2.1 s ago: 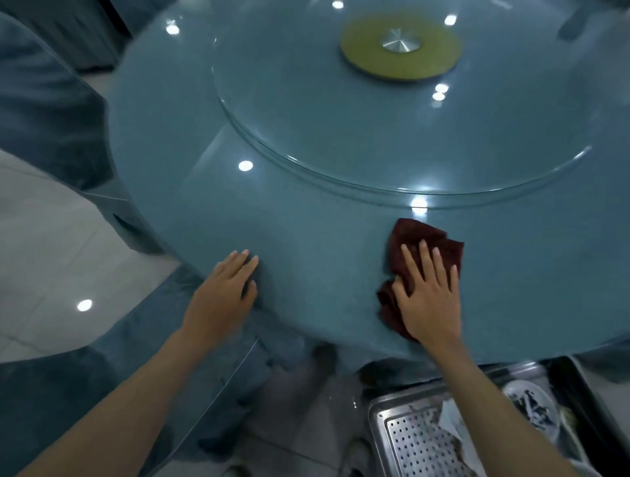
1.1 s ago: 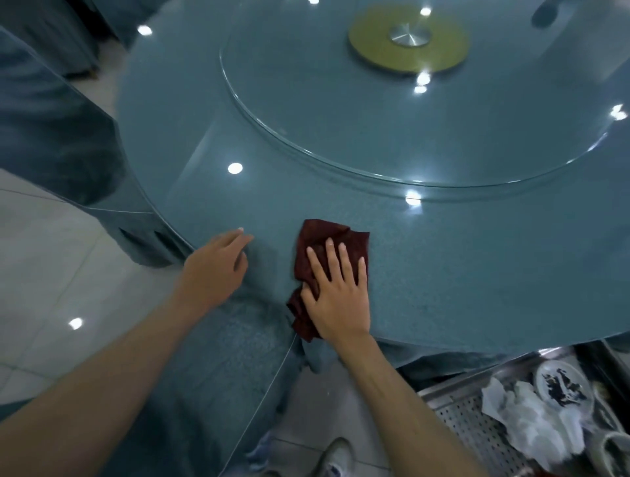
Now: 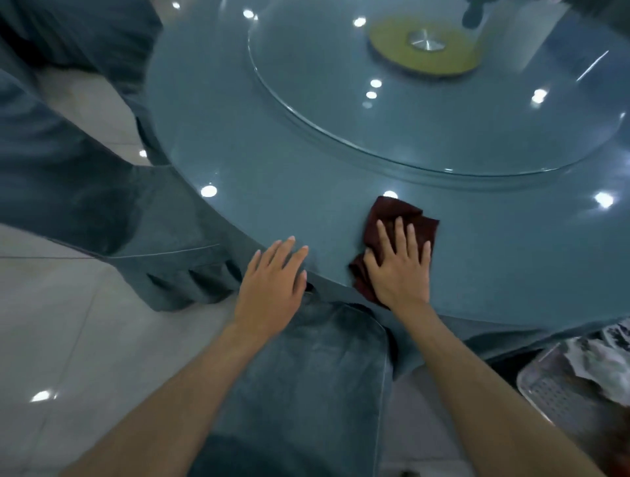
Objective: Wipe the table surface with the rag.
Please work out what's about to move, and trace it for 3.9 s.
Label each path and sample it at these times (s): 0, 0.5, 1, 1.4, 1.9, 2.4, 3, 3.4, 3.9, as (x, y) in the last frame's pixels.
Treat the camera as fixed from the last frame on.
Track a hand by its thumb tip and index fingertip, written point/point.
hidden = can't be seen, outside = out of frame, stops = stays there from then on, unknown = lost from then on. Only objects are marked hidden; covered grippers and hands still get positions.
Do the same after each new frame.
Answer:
dark red rag: (396, 246) (433, 254) (468, 216) (350, 192) (445, 226) (329, 212) (291, 196) (362, 226) (307, 151)
left hand: (300, 271)/(300, 251) (280, 213)/(276, 186) (293, 199)/(287, 178) (285, 198)/(275, 178) (287, 201)/(278, 182) (218, 181)/(226, 164) (194, 128)/(197, 115) (203, 128)/(203, 112) (202, 128)/(204, 111)
right hand: (368, 252)/(383, 224) (407, 257)/(424, 231) (443, 214)/(463, 197) (328, 197)/(339, 176) (420, 226)/(440, 208) (303, 211)/(330, 195) (268, 194)/(293, 177) (339, 220)/(372, 207) (285, 148)/(310, 135)

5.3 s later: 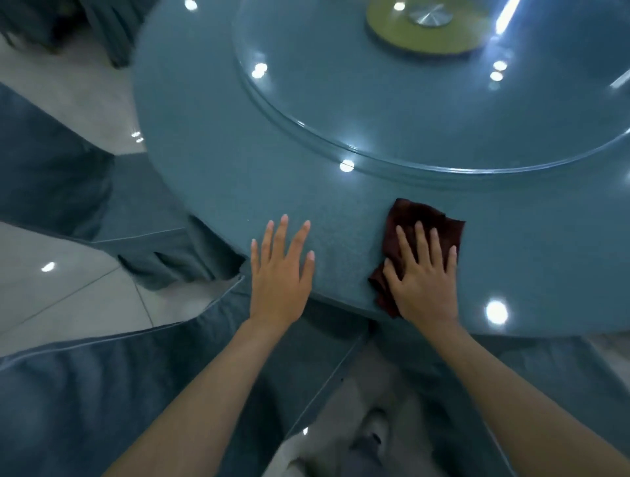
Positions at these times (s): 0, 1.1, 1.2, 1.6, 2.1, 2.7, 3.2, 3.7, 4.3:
dark red rag: (418, 252) (420, 215) (392, 207) (282, 169) (372, 212) (420, 270) (233, 195) (183, 144) (277, 218)
left hand: (308, 253)/(303, 223) (239, 200)/(241, 187) (238, 199)/(241, 185) (236, 202)/(241, 195) (232, 206)/(239, 192) (235, 206)/(240, 191) (153, 151)/(170, 139) (142, 122)/(155, 104) (159, 111)/(173, 106)
right hand: (390, 261)/(405, 229) (395, 221)/(409, 194) (368, 210)/(382, 184) (260, 174)/(273, 152) (351, 213)/(368, 190) (394, 264)/(424, 246) (211, 193)/(235, 173) (162, 141)/(185, 126) (261, 209)/(294, 201)

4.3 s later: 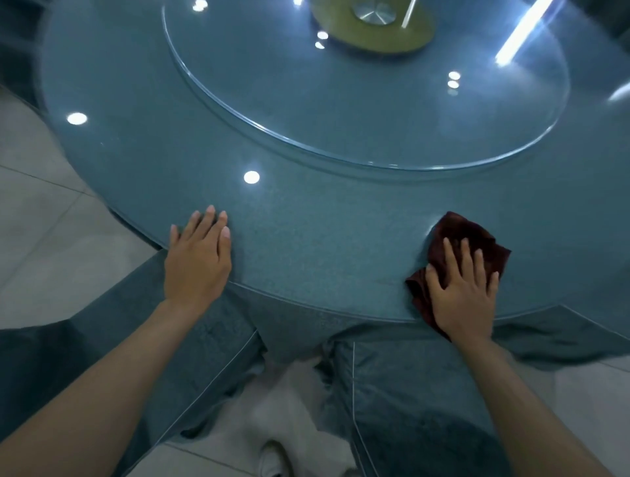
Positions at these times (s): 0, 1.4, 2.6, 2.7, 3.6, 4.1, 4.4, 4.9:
dark red rag: (458, 269) (255, 168) (173, 184) (170, 187) (156, 100) (145, 106) (171, 167) (108, 113)
left hand: (222, 231)/(218, 214) (225, 233)/(219, 216) (121, 155)/(144, 146) (117, 153)/(138, 145) (54, 61)/(77, 60) (46, 52)/(68, 51) stops
right hand: (431, 270)/(450, 243) (228, 173)/(244, 149) (140, 188)/(169, 162) (139, 189)/(164, 163) (130, 89)/(168, 81) (124, 104)/(151, 88) (152, 162)/(186, 150) (91, 109)/(123, 96)

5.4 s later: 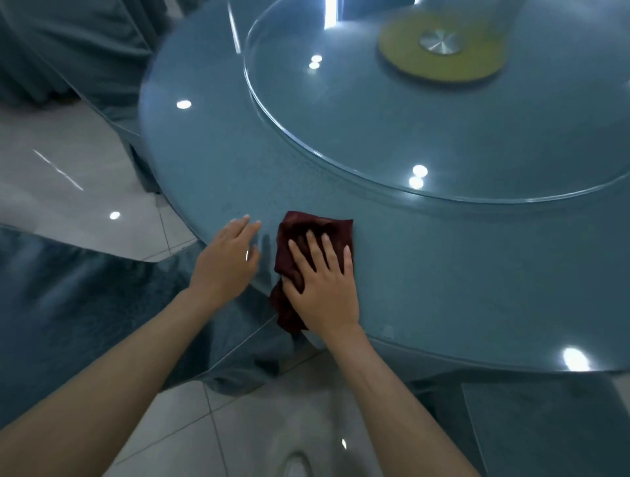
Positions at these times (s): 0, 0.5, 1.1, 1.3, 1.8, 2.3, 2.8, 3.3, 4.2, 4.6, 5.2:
dark red rag: (312, 265) (518, 257) (407, 216) (322, 203) (264, 194) (374, 279) (223, 190) (179, 142) (241, 114) (219, 97) (201, 146)
left hand: (254, 247)/(255, 221) (254, 223)/(254, 213) (252, 225)/(254, 215) (231, 217)/(239, 211) (174, 167)/(196, 158) (182, 170)/(198, 157) (165, 157)/(182, 154) (146, 110)/(163, 97) (174, 84)/(195, 83) (174, 85)/(195, 83) (171, 89)/(187, 89)
right hand: (287, 276)/(297, 242) (487, 256)/(510, 232) (379, 219)/(397, 195) (296, 204)/(312, 180) (239, 199)/(257, 177) (344, 277)/(377, 256) (201, 186)/(228, 170) (160, 137)/(188, 126) (223, 108)/(247, 100) (201, 92)/(222, 84) (191, 142)/(216, 138)

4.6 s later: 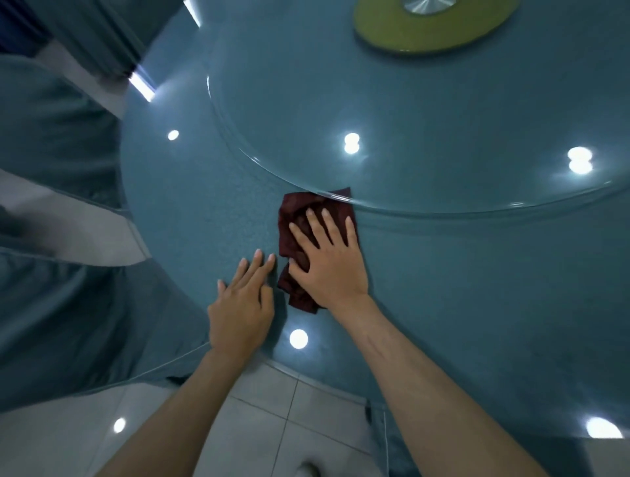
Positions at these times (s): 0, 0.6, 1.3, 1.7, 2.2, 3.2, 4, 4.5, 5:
dark red rag: (317, 244) (420, 323) (296, 285) (385, 280) (210, 190) (269, 301) (176, 211) (135, 153) (158, 198)
left hand: (262, 283)/(271, 256) (259, 291)/(268, 271) (163, 223)/(170, 202) (176, 216)/(186, 200) (124, 182)/(139, 184) (147, 176)/(159, 165) (136, 177)/(154, 164) (119, 132)/(138, 125) (125, 133)/(138, 124)
right hand: (295, 259)/(298, 227) (386, 328)/(413, 293) (271, 289)/(293, 258) (355, 277)/(387, 254) (186, 195)/(207, 172) (249, 293)/(281, 276) (160, 210)/(181, 190) (119, 150)/(140, 138) (148, 192)/(171, 181)

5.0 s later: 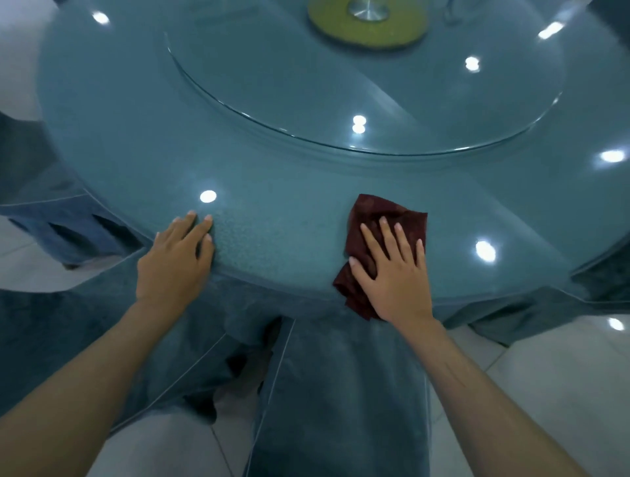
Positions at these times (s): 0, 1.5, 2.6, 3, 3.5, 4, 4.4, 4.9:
dark red rag: (382, 250) (175, 195) (169, 171) (97, 138) (265, 176) (192, 113) (147, 113) (233, 176)
left hand: (206, 239)/(207, 220) (82, 157)/(92, 152) (52, 129)/(73, 116) (51, 81)/(67, 74) (97, 99)/(112, 87) (93, 96)/(111, 83) (86, 92)/(110, 82) (87, 93)/(112, 91)
right hand: (356, 259)/(368, 227) (147, 200)/(167, 174) (143, 170)/(179, 155) (75, 137)/(100, 118) (243, 167)/(279, 164) (167, 110)/(193, 99) (125, 112)/(149, 97) (213, 167)/(248, 168)

